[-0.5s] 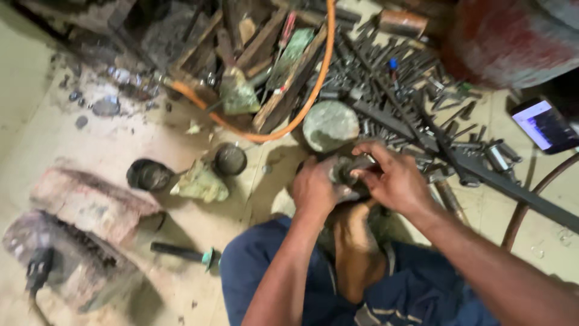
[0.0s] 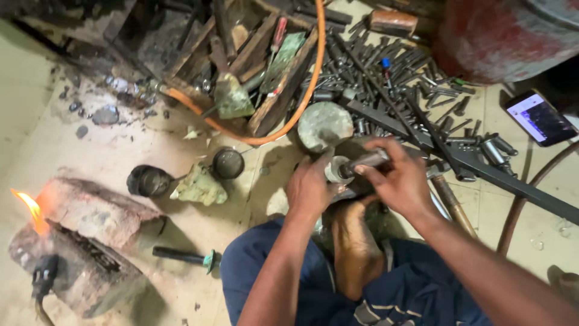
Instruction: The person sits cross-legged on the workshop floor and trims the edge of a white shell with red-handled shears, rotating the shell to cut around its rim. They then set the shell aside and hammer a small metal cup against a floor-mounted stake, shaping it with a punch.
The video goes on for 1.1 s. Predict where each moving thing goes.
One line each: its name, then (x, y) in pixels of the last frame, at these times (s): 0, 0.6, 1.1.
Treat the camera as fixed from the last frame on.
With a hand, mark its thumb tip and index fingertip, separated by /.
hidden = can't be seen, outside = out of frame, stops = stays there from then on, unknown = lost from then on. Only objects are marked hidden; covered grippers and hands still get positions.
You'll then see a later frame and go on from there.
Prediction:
small silvery-white metal cup: (337, 169) (338, 172) (383, 253)
thick steel doming punch: (365, 162) (361, 322) outside
left hand: (342, 191)/(332, 156) (330, 189)/(336, 181) (369, 251)/(370, 247)
right hand: (362, 168)/(375, 147) (356, 315)/(352, 301) (412, 283)/(405, 257)

